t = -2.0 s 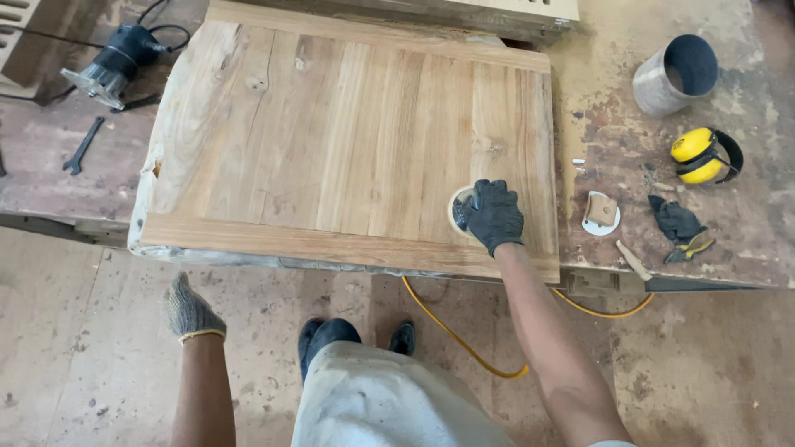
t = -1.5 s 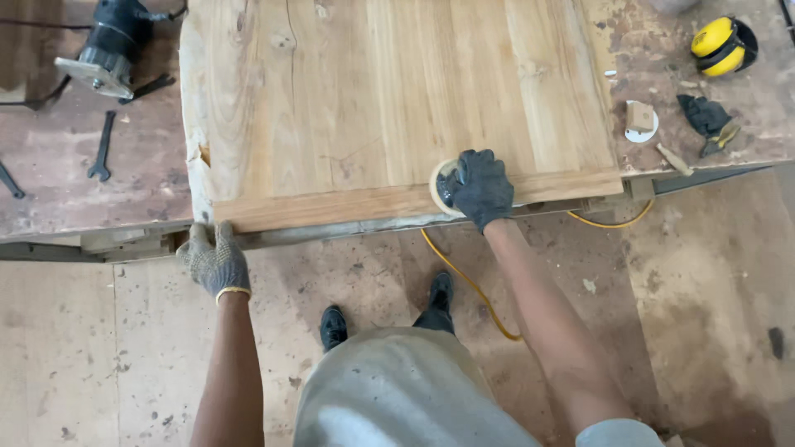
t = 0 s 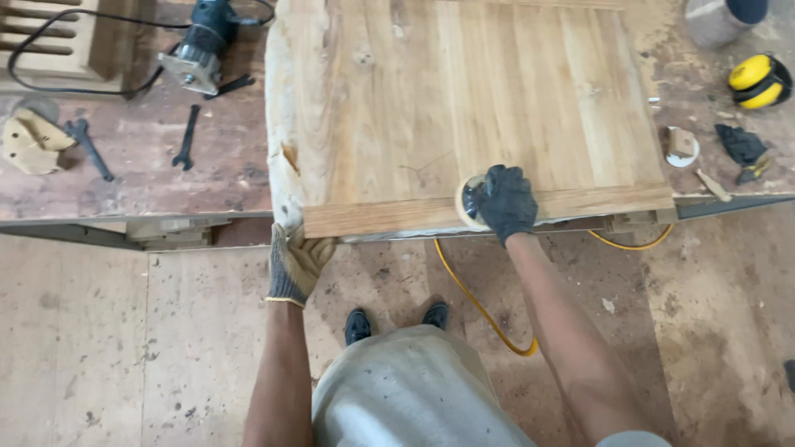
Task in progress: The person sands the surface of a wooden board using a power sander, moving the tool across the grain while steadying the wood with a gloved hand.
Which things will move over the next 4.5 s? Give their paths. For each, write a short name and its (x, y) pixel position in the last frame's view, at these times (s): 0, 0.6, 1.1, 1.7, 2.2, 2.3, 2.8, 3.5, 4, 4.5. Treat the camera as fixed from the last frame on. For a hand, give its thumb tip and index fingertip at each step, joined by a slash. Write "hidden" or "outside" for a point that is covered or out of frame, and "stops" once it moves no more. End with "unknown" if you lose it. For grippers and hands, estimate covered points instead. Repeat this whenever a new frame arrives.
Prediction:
round black power sander: (479, 201) (337, 211) (316, 215) (311, 225) (372, 211) (389, 210) (440, 204) (322, 198) (347, 195) (472, 201)
left hand: (275, 224)/(310, 218) (244, 236)/(309, 218) (240, 243)/(302, 221) (241, 238)/(302, 215) (263, 233)/(305, 223) (269, 230)/(306, 223) (285, 227)/(307, 223) (257, 243)/(304, 224) stops
right hand: (478, 190)/(493, 182) (325, 213)/(341, 195) (297, 213)/(304, 189) (294, 223)/(304, 207) (359, 212)/(377, 195) (379, 209)/(394, 195) (437, 197)/(448, 190) (303, 199)/(320, 174) (330, 194)/(344, 171) (465, 188)/(485, 182)

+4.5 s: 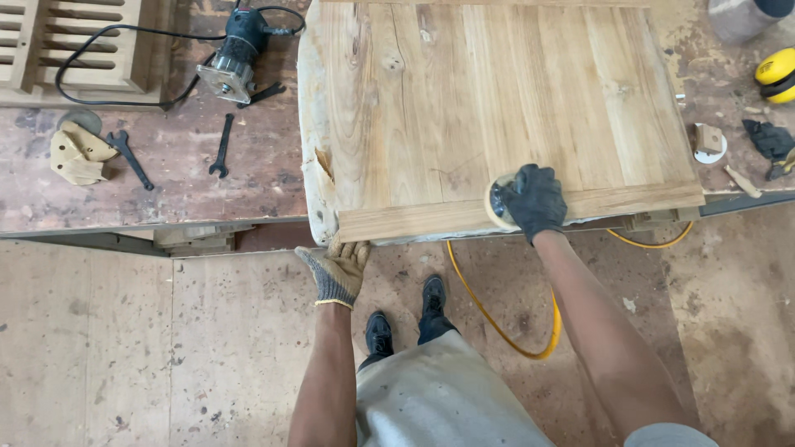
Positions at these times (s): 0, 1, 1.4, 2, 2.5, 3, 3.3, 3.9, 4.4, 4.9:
round black power sander: (508, 201) (335, 220) (367, 213) (511, 200) (482, 198) (515, 198) (572, 201) (675, 192) (682, 185) (697, 178)
left hand: (297, 248)/(343, 227) (286, 254)/(332, 232) (295, 256)/(340, 226) (306, 245)/(343, 231) (331, 229)/(343, 226) (438, 224)/(385, 218) (513, 231)/(500, 198) (557, 221)/(555, 181) (587, 217)/(575, 175) (612, 212)/(602, 165)
right hand: (500, 189)/(520, 182) (317, 221)/(325, 196) (346, 214)/(361, 193) (505, 190)/(521, 178) (471, 188)/(493, 172) (503, 187)/(516, 180) (561, 185)/(580, 179) (671, 177)/(690, 171) (675, 174)/(696, 167) (691, 162)/(716, 156)

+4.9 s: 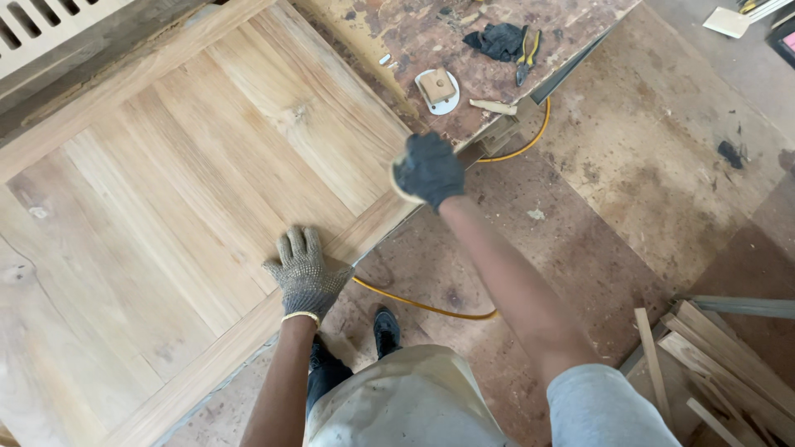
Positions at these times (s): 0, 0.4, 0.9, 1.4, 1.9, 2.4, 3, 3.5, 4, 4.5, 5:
round black power sander: (416, 175) (410, 186) (422, 159) (412, 178) (369, 218) (288, 274) (236, 333) (291, 283) (266, 303) (362, 214) (427, 159)
left hand: (349, 274)/(312, 231) (349, 273)/(312, 230) (348, 275)/(314, 235) (352, 276)/(299, 231) (340, 288)/(283, 243) (267, 350)/(203, 309) (202, 409)/(135, 373) (200, 413)/(135, 376) (231, 381)/(165, 352) (290, 315)/(235, 279) (316, 269)/(258, 242)
right hand: (401, 163)/(415, 144) (400, 166)/(411, 163) (409, 150)/(423, 129) (394, 172)/(410, 153) (354, 217)/(363, 194) (274, 282)/(281, 257) (214, 335)/(230, 310) (267, 285)/(288, 253) (248, 296)/(253, 275) (343, 207)/(358, 184) (413, 150)/(428, 126)

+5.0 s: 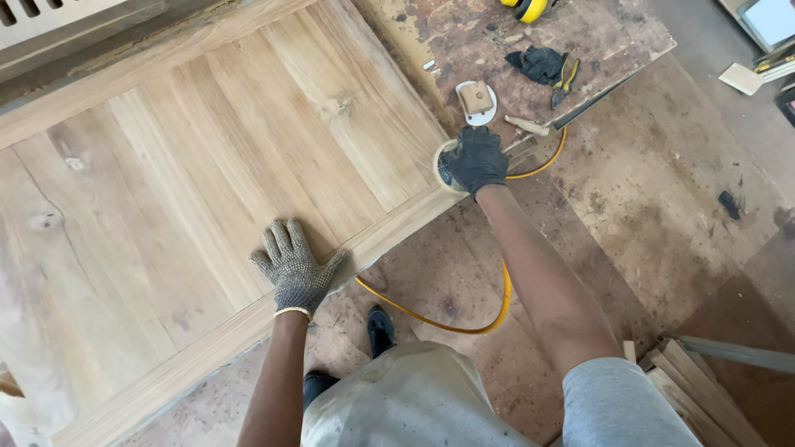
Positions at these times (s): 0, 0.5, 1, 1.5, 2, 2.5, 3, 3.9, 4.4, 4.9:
round black power sander: (460, 165) (419, 189) (354, 235) (273, 303) (243, 319) (359, 240) (454, 178) (382, 229) (276, 300) (195, 347)
left hand: (345, 256)/(291, 222) (331, 270)/(292, 232) (282, 311)/(239, 276) (218, 368)/(168, 334) (209, 375)/(156, 343) (278, 307)/(225, 279) (336, 255)/(286, 224) (286, 319)/(257, 281) (217, 379)/(190, 340) (171, 415)/(138, 377)
right hand: (448, 154)/(465, 133) (408, 183)/(418, 171) (340, 232)/(348, 217) (255, 300)/(264, 283) (220, 319)/(227, 298) (343, 233)/(356, 220) (442, 164)/(460, 151) (368, 217)/(382, 210) (259, 293)/(273, 277) (173, 345)/(183, 326)

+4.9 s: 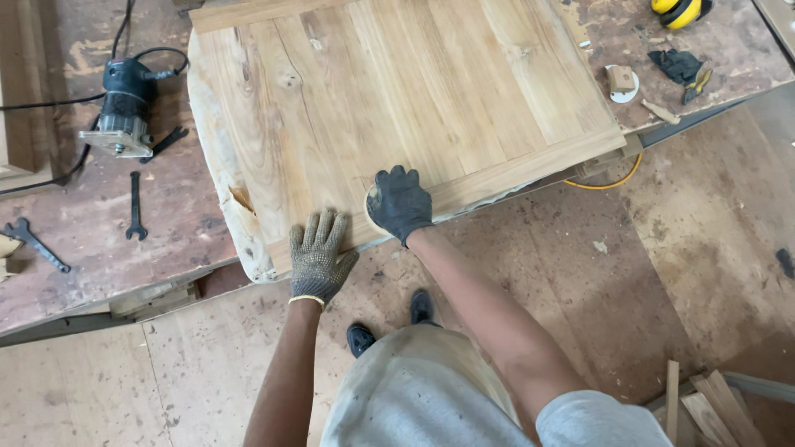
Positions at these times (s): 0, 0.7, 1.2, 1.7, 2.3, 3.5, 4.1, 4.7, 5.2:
round black power sander: (389, 207) (488, 177) (501, 169) (414, 200) (297, 245) (423, 189) (495, 162) (450, 186) (457, 198)
left hand: (357, 258)/(347, 216) (405, 240)/(364, 200) (403, 240)/(378, 205) (331, 260)/(304, 227) (248, 305)/(216, 268) (372, 236)/(340, 203) (416, 210)/(380, 176) (402, 223)/(379, 185) (388, 238)/(368, 199)
right hand: (373, 201)/(385, 188) (477, 165)/(491, 154) (490, 156)/(503, 147) (400, 193)/(414, 179) (277, 243)/(290, 227) (409, 180)/(421, 170) (484, 153)/(495, 143) (435, 175)/(449, 163) (446, 185)/(459, 178)

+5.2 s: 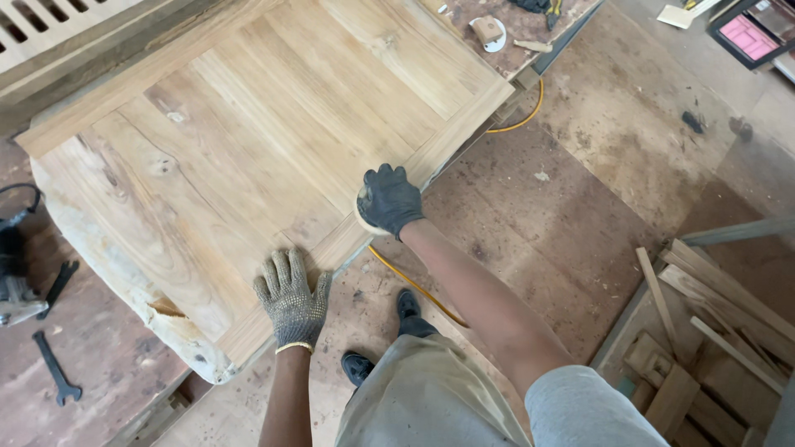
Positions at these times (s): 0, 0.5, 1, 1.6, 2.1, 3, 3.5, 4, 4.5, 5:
round black power sander: (379, 209) (428, 150) (489, 91) (477, 94) (481, 109) (441, 16) outside outside (409, 18) (452, 55)
left hand: (330, 278)/(293, 250) (370, 224)/(337, 197) (440, 164)/(414, 137) (449, 155)/(418, 129) (449, 172)/(418, 139) (462, 64)/(416, 46) (456, 46)/(403, 35) (454, 31)/(400, 26) (460, 80)/(414, 68) (473, 120)/(433, 108)
right hand: (363, 201)/(373, 189) (415, 145)/(422, 135) (478, 75)/(487, 64) (464, 80)/(473, 70) (469, 103)/(479, 95) (426, 9)/outside outside outside (395, 13)/outside (441, 54)/(441, 41)

